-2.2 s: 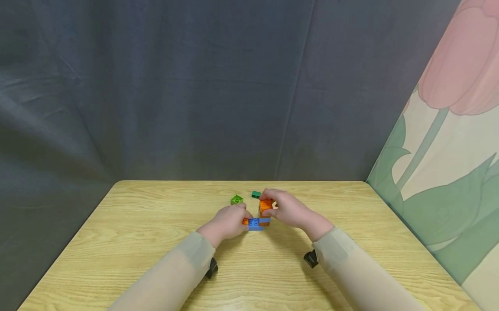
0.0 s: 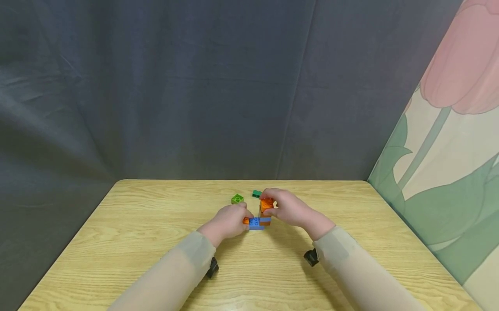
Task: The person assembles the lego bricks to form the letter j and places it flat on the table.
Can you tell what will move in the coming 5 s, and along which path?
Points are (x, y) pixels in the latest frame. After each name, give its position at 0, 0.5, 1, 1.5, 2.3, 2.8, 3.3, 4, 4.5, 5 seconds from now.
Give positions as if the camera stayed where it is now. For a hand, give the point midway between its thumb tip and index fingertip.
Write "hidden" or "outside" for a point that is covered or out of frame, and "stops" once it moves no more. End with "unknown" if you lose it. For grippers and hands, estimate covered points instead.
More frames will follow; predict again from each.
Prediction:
right hand: (267, 209) (266, 209) (268, 207) (267, 207) (266, 210) (266, 209) (265, 202) (257, 193) (251, 197) (251, 195)

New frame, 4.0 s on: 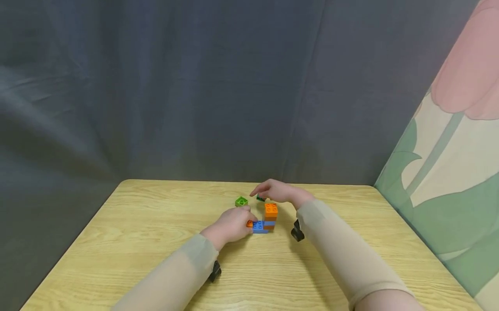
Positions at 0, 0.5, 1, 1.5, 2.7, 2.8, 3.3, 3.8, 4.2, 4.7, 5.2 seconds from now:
lime green lego brick: (241, 201) (243, 202) (250, 204) hidden (279, 198) (277, 198) (272, 203) stops
right hand: (261, 196) (255, 199) (255, 198) (272, 205) (283, 197) (281, 196) (274, 202) (273, 205) stops

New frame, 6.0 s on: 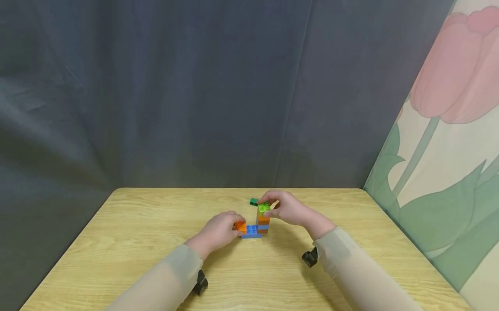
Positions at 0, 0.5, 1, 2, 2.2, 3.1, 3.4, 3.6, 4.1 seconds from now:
right hand: (265, 210) (263, 207) (263, 203) (261, 205) (260, 206) (264, 200) (262, 203) (262, 205) (261, 199)

